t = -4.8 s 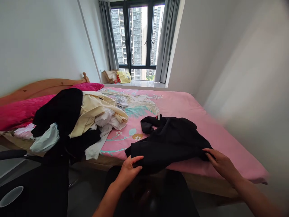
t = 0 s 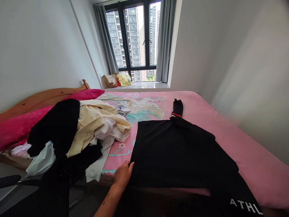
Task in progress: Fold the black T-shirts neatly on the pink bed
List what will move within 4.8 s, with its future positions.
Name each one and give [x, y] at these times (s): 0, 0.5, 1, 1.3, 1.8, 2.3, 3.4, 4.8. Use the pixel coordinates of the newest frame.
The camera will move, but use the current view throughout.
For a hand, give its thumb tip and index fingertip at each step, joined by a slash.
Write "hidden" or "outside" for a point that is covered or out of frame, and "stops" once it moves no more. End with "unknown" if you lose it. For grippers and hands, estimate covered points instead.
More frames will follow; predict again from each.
black long-sleeved shirt with white lettering: [176, 156] [181, 156] [173, 150] [176, 149] [182, 153] [181, 159] [179, 151] [166, 138]
left hand: [133, 163]/[131, 166] [135, 160]/[132, 160] [147, 155]/[147, 148] [148, 156]/[146, 146] [149, 157]/[146, 146] [149, 155]/[147, 146] [141, 126]/[141, 124] [142, 120]/[142, 119]

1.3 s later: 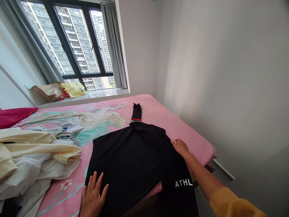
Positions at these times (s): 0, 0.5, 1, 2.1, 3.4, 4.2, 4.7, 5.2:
black long-sleeved shirt with white lettering: [135, 162] [141, 163] [139, 170] [139, 161] [128, 151] [132, 149] [133, 150] [135, 151]
left hand: [104, 186]/[101, 174] [105, 187]/[102, 174] [106, 185]/[103, 173] [95, 149]/[95, 147] [98, 139]/[98, 139] [109, 142]/[110, 135] unknown
right hand: [171, 142]/[174, 142] [184, 152]/[187, 158] [187, 158]/[184, 158] [160, 152]/[164, 148] [139, 118]/[141, 118] [157, 122]/[160, 122] [152, 135]/[152, 131] [170, 143]/[170, 137]

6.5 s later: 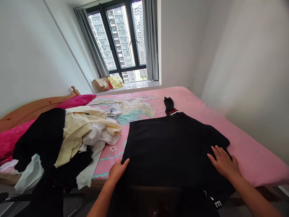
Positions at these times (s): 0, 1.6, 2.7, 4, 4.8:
black long-sleeved shirt with white lettering: [172, 152] [171, 153] [168, 145] [164, 151] [163, 151]
left hand: [128, 159]/[124, 164] [126, 144]/[126, 147] [141, 132]/[139, 129] [125, 160]/[124, 151] outside/[175, 211]
right hand: [210, 154]/[212, 147] [205, 151]/[208, 144] [180, 148]/[181, 139] [203, 164]/[206, 153] [224, 202]/[217, 205]

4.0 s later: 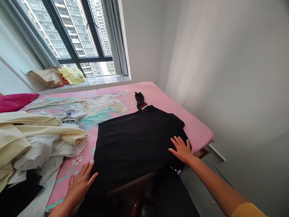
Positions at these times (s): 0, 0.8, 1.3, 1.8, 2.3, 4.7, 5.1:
black long-sleeved shirt with white lettering: [138, 148] [136, 148] [137, 151] [138, 150] [136, 151] [137, 136] [136, 135]
left hand: [94, 173]/[92, 162] outside/[152, 200] [173, 210]/[173, 207] outside/[174, 216] outside [98, 155]/[97, 156] [98, 157]/[99, 157]
right hand: [170, 148]/[171, 139] [184, 173]/[180, 178] [192, 173]/[183, 179] [190, 187]/[192, 187] [203, 205]/[198, 187] [175, 88]/[178, 91] [184, 140]/[181, 137]

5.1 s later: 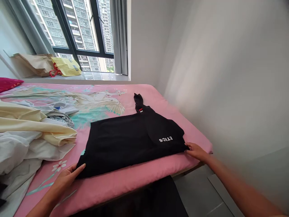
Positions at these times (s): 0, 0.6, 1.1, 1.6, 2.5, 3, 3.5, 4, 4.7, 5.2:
black long-sleeved shirt with white lettering: [135, 140] [137, 137] [137, 140] [136, 139] [142, 132] [142, 132] [144, 138] [143, 136] [141, 136] [138, 136]
left hand: [88, 163]/[89, 162] [86, 158]/[87, 161] [90, 161]/[85, 162] [135, 126]/[133, 128] unknown
right hand: [186, 150]/[183, 146] [182, 140]/[180, 142] [181, 144]/[181, 145] [183, 144]/[181, 142] [185, 142]/[185, 137] [184, 142]/[183, 139] [183, 146]/[182, 142] stops

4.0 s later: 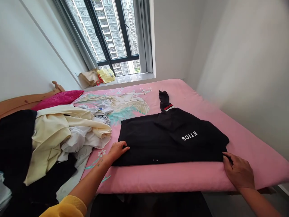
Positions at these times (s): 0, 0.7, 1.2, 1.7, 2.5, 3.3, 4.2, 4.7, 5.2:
black long-sleeved shirt with white lettering: [167, 137] [165, 136] [162, 136] [168, 140] [159, 141] [159, 150] [162, 145] [166, 147] [165, 151]
left hand: [129, 147]/[127, 147] [176, 167]/[176, 154] [185, 148]/[179, 143] [155, 159]/[151, 147] [117, 167]/[121, 157] [115, 173]/[125, 165] [166, 135]/[176, 135] [156, 125]/[158, 125] [140, 194]/[139, 180]
right hand: [224, 158]/[223, 153] [224, 157]/[223, 152] [225, 157]/[224, 152] [225, 160]/[224, 155] [230, 152]/[229, 149] [230, 162]/[228, 162] [189, 170]/[187, 169] [191, 170]/[188, 169] [191, 177]/[186, 174]

